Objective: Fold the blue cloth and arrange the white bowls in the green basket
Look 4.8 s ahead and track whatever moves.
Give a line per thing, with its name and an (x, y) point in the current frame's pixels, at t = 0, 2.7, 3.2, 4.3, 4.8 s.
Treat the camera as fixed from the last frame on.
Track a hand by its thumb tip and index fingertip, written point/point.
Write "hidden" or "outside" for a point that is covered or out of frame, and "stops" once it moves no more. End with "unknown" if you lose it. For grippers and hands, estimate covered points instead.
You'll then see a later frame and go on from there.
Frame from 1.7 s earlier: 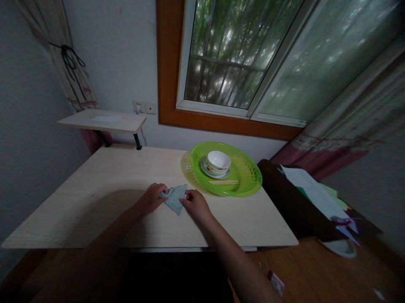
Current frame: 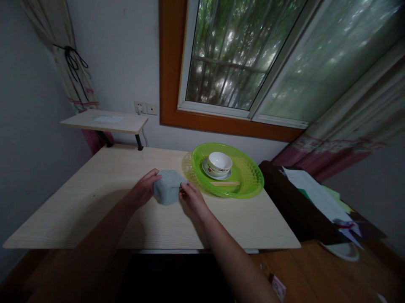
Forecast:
blue cloth: (168, 187) (200, 170) stops
right hand: (182, 183)/(179, 182) (204, 172)/(205, 170) (182, 215)/(179, 195) (173, 218)/(172, 194) (182, 206)/(175, 197)

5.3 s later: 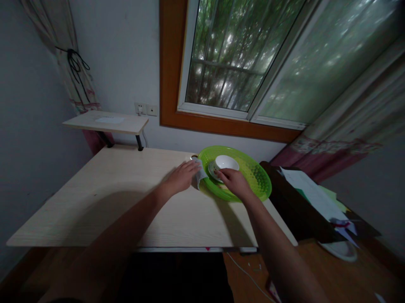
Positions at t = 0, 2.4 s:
blue cloth: (199, 174) (152, 168)
white bowl: (227, 164) (201, 159)
left hand: (190, 176)/(201, 169) (165, 168)/(168, 165)
right hand: (217, 173)/(215, 176) (212, 160)/(214, 165)

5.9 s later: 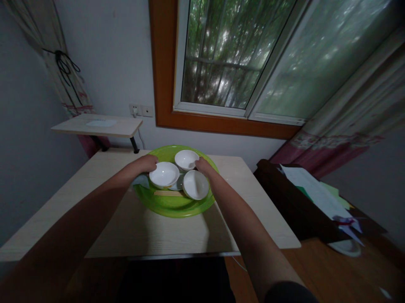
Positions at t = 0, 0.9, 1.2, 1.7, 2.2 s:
blue cloth: (140, 181) (140, 181) (139, 177) (139, 165) (179, 168)
white bowl: (164, 175) (164, 191) stops
white bowl: (187, 160) (177, 169) stops
left hand: (152, 173)/(156, 172) (152, 171)/(156, 170) (140, 170)/(137, 170) (146, 155)/(144, 157) (162, 153)/(162, 150)
right hand: (197, 163)/(196, 161) (190, 168)/(189, 169) (193, 162)/(191, 166) (195, 157)/(193, 161) (216, 162)/(213, 161)

